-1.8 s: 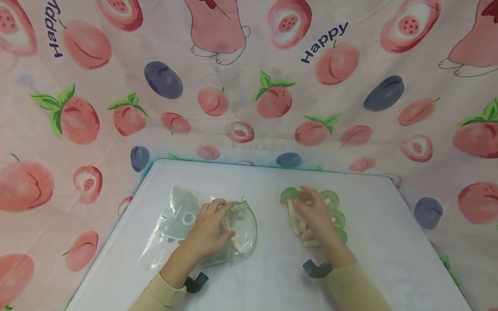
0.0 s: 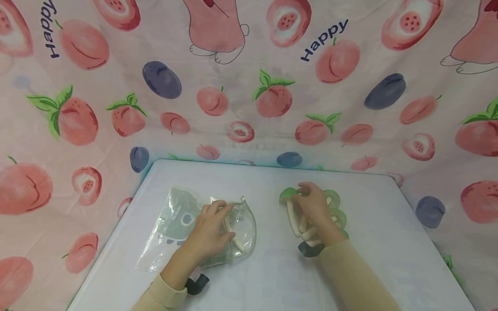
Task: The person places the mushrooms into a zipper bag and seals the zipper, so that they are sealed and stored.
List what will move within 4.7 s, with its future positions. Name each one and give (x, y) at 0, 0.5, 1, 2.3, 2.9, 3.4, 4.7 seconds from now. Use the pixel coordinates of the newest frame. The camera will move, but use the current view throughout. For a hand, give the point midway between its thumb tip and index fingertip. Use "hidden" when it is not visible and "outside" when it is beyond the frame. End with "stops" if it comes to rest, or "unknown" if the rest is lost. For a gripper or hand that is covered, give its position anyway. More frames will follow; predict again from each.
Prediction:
green-capped toy mushroom: (291, 209) (288, 209) (287, 209) (279, 214) (269, 214) (261, 213) (257, 216)
right hand: (298, 189) (292, 191) (290, 191) (284, 196) (279, 197) (273, 198) (269, 204)

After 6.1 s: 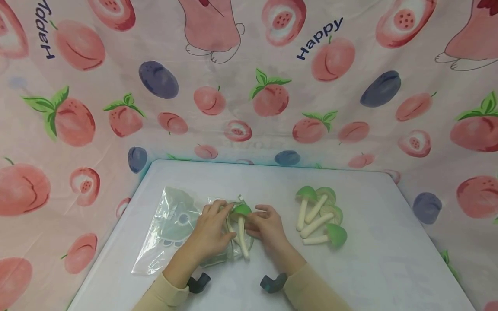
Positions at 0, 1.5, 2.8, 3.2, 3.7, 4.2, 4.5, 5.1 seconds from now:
green-capped toy mushroom: (241, 226) (234, 226) (230, 225) stops
right hand: (253, 210) (249, 212) (248, 208) (242, 209) (246, 207) (246, 209) (244, 210) (240, 211)

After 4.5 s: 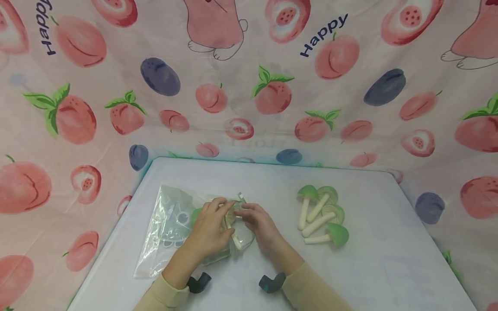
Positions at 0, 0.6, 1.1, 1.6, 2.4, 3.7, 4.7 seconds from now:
right hand: (245, 209) (242, 210) (249, 208) (257, 208) (280, 205) (310, 193) (319, 187)

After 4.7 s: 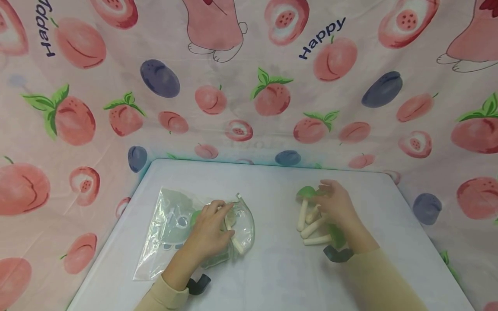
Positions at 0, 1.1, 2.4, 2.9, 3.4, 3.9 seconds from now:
green-capped toy mushroom: (304, 206) (304, 206) (303, 205) (302, 207) (299, 207) (293, 208)
right hand: (317, 188) (314, 188) (309, 190) (306, 191) (304, 190) (299, 190)

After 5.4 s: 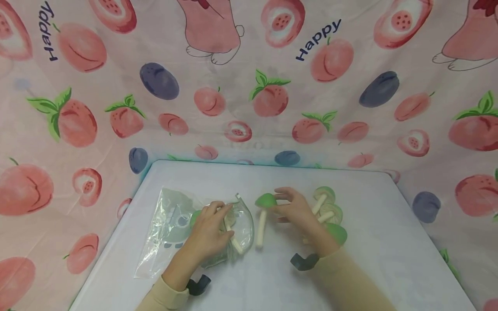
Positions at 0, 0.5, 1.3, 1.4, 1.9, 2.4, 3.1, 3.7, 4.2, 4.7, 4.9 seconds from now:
green-capped toy mushroom: (264, 217) (256, 213) (245, 221) (243, 221) (241, 223) (240, 223) (241, 222) (238, 223) (235, 223) stops
right hand: (274, 199) (267, 199) (256, 207) (256, 207) (252, 210) (251, 212) (256, 208) stops

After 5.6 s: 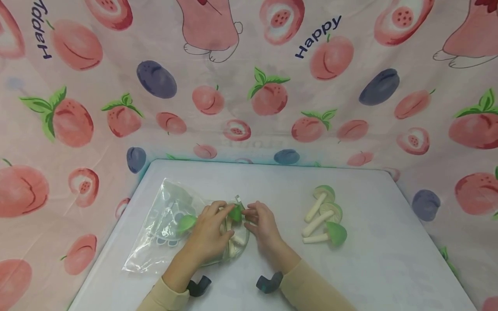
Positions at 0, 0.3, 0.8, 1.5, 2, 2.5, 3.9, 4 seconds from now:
right hand: (253, 204) (251, 203) (246, 204) (244, 205) (250, 207) (257, 208) (293, 205) (296, 204)

